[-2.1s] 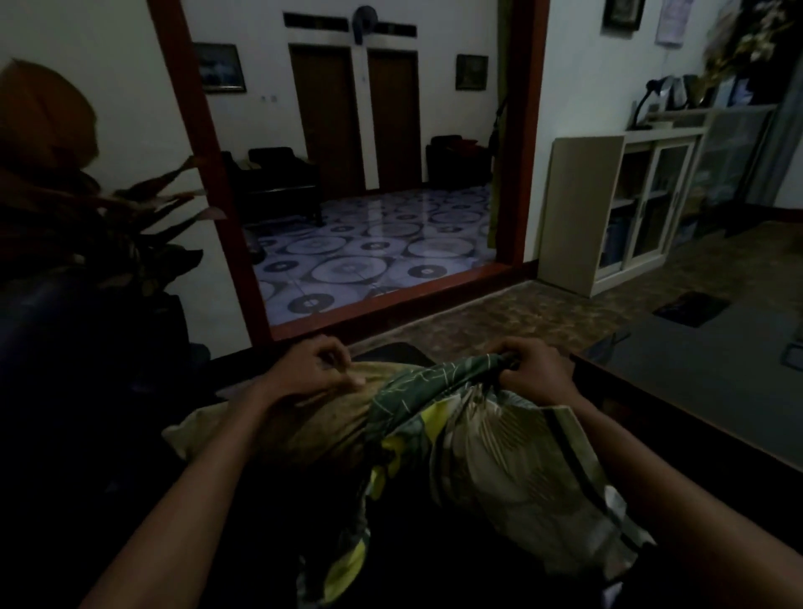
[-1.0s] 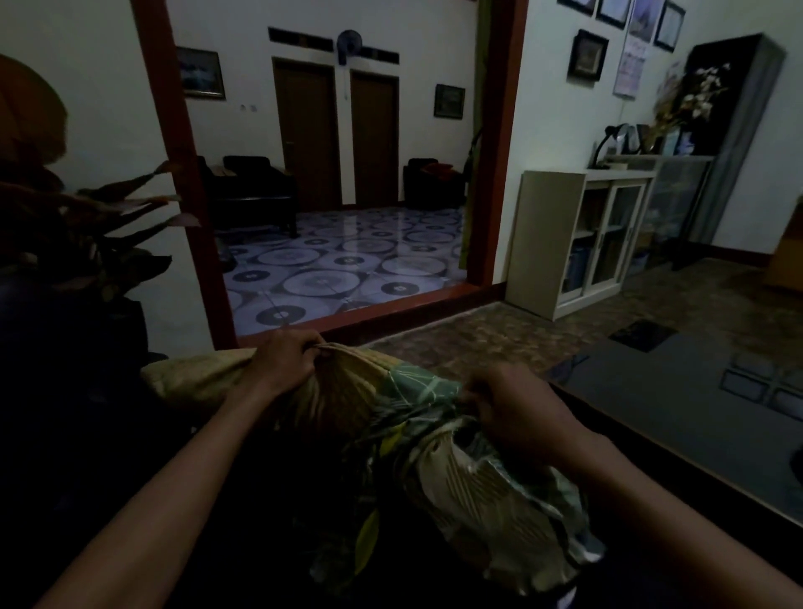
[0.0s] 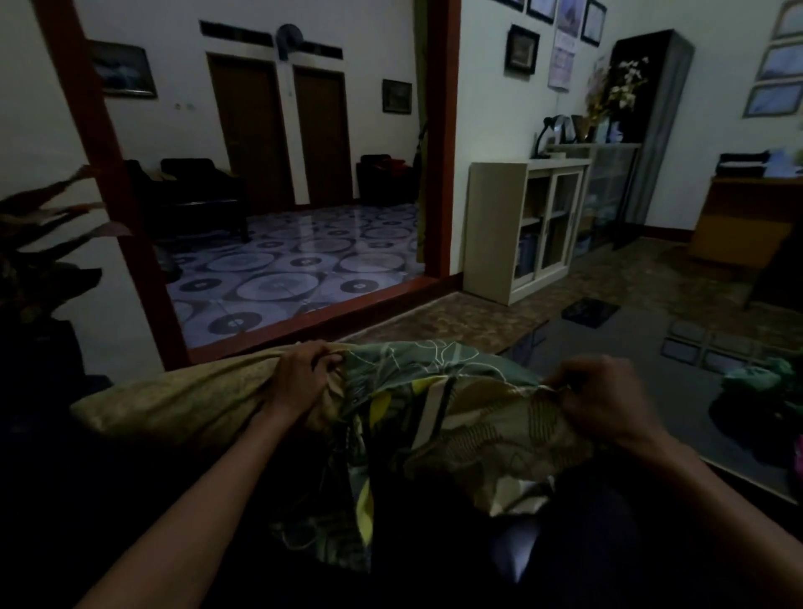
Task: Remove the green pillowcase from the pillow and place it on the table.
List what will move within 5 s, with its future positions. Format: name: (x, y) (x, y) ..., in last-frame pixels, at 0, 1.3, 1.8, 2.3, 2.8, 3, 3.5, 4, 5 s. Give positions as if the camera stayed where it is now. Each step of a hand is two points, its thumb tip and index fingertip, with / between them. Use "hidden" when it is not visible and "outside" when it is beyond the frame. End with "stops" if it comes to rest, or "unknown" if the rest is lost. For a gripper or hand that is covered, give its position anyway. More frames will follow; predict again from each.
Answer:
tan pillow: (270, 414) (274, 429) (267, 441) (288, 438) (311, 491) (324, 495) (311, 524) (313, 521) (348, 407)
green leaf-patterned pillowcase: (439, 433) (453, 449) (435, 458) (470, 476) (475, 504) (487, 509) (471, 537) (486, 527) (486, 424)
left hand: (331, 358)/(333, 362) (329, 382)/(334, 382) (325, 396)/(330, 396) (313, 396)/(324, 390) (356, 410)/(358, 406) (372, 420)/(365, 420) (360, 450)/(349, 447) (404, 412)/(378, 426) (374, 358)/(378, 356)
right hand: (543, 397)/(539, 384) (504, 415)/(509, 410) (445, 419)/(448, 417) (534, 455)/(528, 463) (462, 452)/(474, 431) (470, 473)/(463, 468) (420, 414)/(438, 402) (422, 444)/(463, 454) (478, 361)/(471, 359)

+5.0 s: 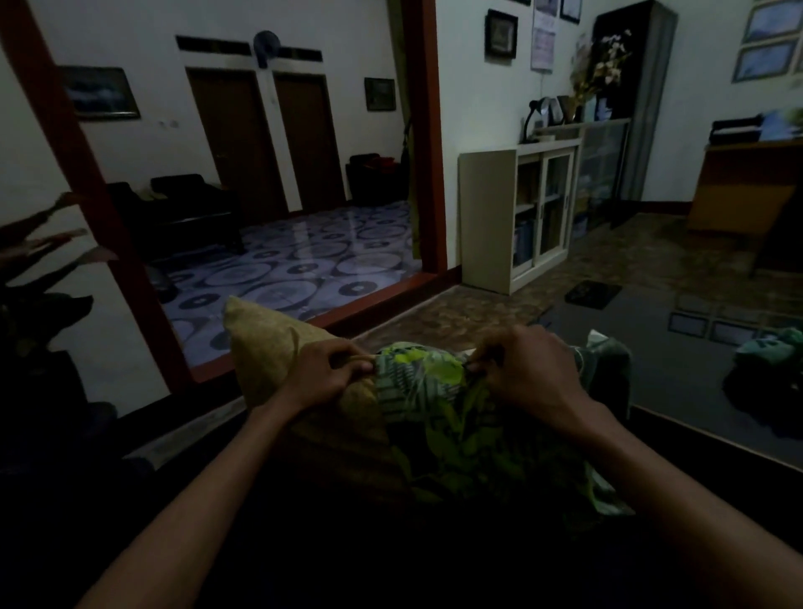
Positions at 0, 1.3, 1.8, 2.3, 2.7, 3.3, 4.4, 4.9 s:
tan pillow: (345, 421) (383, 427) (385, 430) (303, 467) (329, 421) (320, 421) (345, 455) (342, 477)
green leaf-patterned pillowcase: (489, 427) (550, 443) (580, 456) (497, 483) (493, 472) (466, 452) (496, 473) (487, 493)
left hand: (369, 367)/(373, 364) (453, 391)/(452, 378) (467, 397)/(459, 364) (318, 423)/(252, 412) (309, 361)/(299, 324) (311, 440)/(305, 420) (374, 470)/(367, 472) (340, 424)/(315, 420)
right hand: (476, 361)/(469, 360) (564, 380)/(562, 367) (561, 405)/(571, 353) (422, 524)/(410, 461) (432, 502)/(425, 462) (384, 541)/(361, 517) (442, 490)/(446, 481) (429, 450)/(452, 416)

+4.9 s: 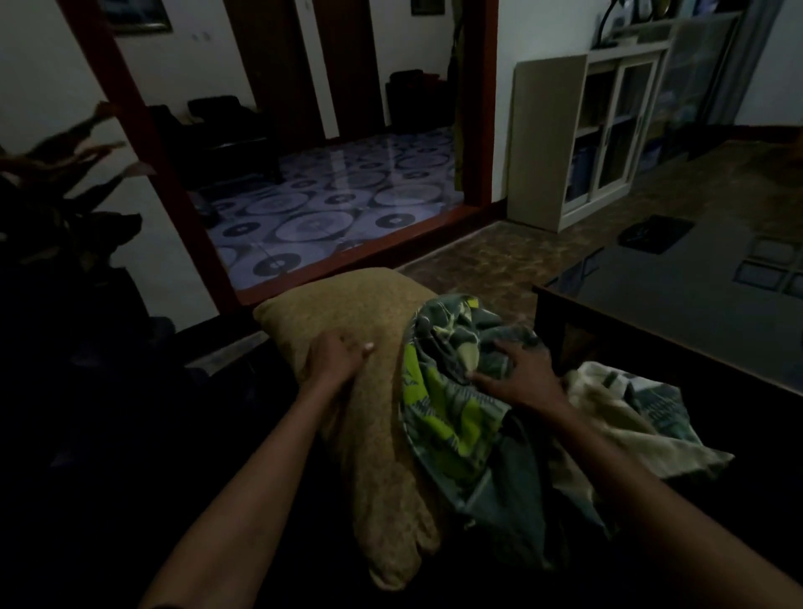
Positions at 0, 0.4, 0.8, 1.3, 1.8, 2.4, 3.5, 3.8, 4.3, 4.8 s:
tan pillow: (376, 396) (352, 396) (325, 435) (338, 439) (321, 404) stops
green leaf-patterned pillowcase: (521, 421) (489, 423) (475, 451) (513, 463) (568, 407) (600, 336) outside (779, 312) (768, 321) outside
left hand: (376, 346)/(351, 341) (307, 340)/(316, 336) (326, 349)/(302, 345) (396, 362)/(360, 346) (551, 407)/(538, 333) (600, 272)/(622, 253) outside (778, 298)/(749, 293) (773, 327)/(755, 281) outside
right hand: (465, 375)/(490, 346) (429, 385)/(436, 362) (459, 385)/(459, 380) (445, 421)/(449, 371) (599, 311)/(577, 295) (617, 296)/(620, 257) outside (777, 310)/(797, 286) (758, 335)/(767, 324) outside

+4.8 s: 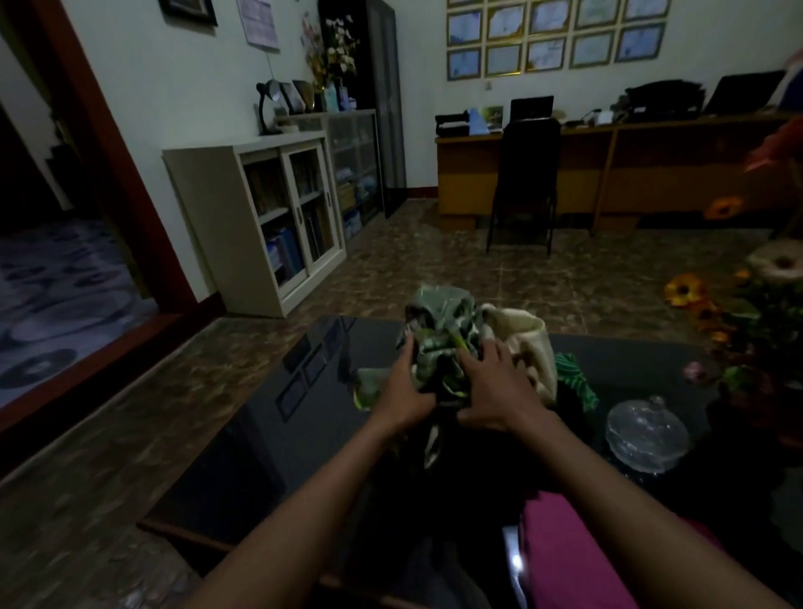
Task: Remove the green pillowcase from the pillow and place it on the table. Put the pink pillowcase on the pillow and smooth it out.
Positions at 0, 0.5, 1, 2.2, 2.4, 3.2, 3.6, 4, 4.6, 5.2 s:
green leaf-patterned pillowcase: (454, 358) (459, 408) (398, 539) hidden hidden outside stops
pink pillowcase: (609, 559) (609, 559) (609, 559) (609, 559) (609, 559) (609, 559) (611, 585) (408, 572) outside outside
left hand: (450, 393)/(417, 331) (425, 440)/(404, 403) (197, 565)/(191, 511) unknown
right hand: (450, 414)/(455, 346) (451, 453)/(466, 417) (349, 516)/(373, 456) unknown

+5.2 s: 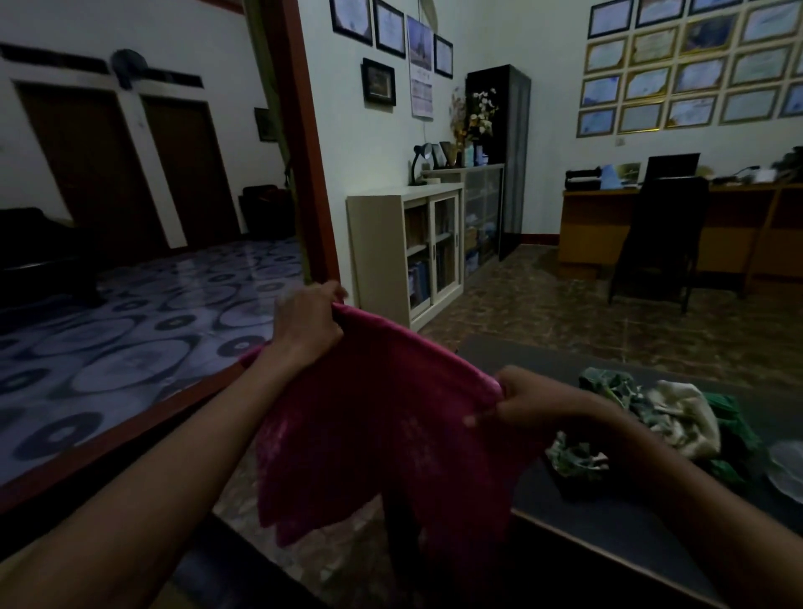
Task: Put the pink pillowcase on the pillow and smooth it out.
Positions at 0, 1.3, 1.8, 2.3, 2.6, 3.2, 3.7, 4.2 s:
pink pillowcase: (389, 427) (428, 473) (444, 457) (398, 443) (390, 444) (403, 470) (394, 517) (305, 514)
left hand: (332, 320)/(339, 291) (413, 359)/(414, 380) (353, 341)/(359, 342) (221, 355)/(223, 353) (225, 385)/(238, 363) (240, 379)/(249, 370) (275, 350)/(292, 345) (290, 350)/(315, 345)
right hand: (468, 419)/(473, 423) (392, 419)/(401, 394) (491, 357)/(472, 350) (518, 321)/(506, 321) (497, 325)/(479, 325) (519, 340)/(507, 333) (465, 434)/(458, 419) (341, 458)/(334, 421)

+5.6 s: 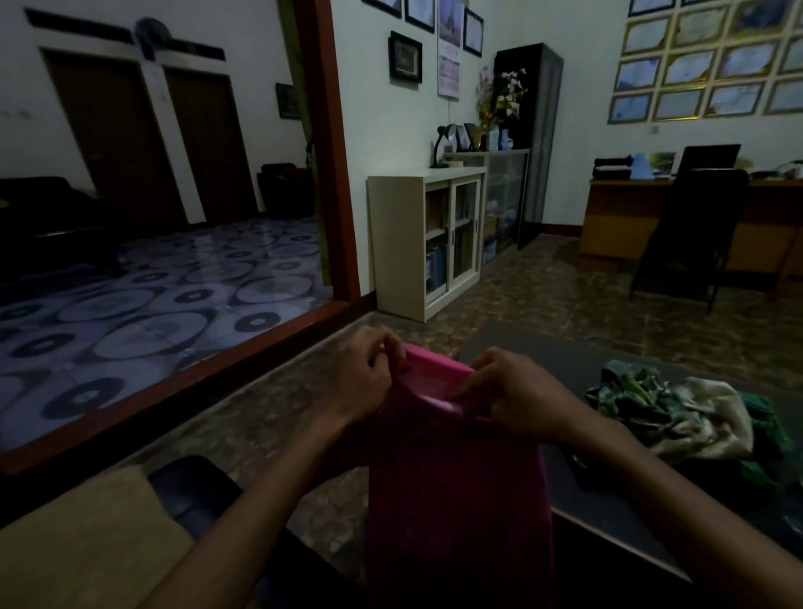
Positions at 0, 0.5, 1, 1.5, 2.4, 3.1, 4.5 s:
pink pillowcase: (454, 477) (475, 501) (449, 513) (431, 485) (432, 509) (402, 507) (383, 527)
left hand: (380, 350)/(400, 355) (403, 406)/(406, 393) (355, 459)/(364, 469) (376, 380)/(390, 377) (353, 430)/(344, 437) (321, 455)/(327, 439) (239, 452)/(271, 441)
right hand: (470, 406)/(449, 401) (457, 415)/(451, 377) (455, 439)/(455, 385) (453, 426)/(468, 382) (476, 426)/(487, 432) (479, 435)/(493, 420) (494, 473)/(513, 481)

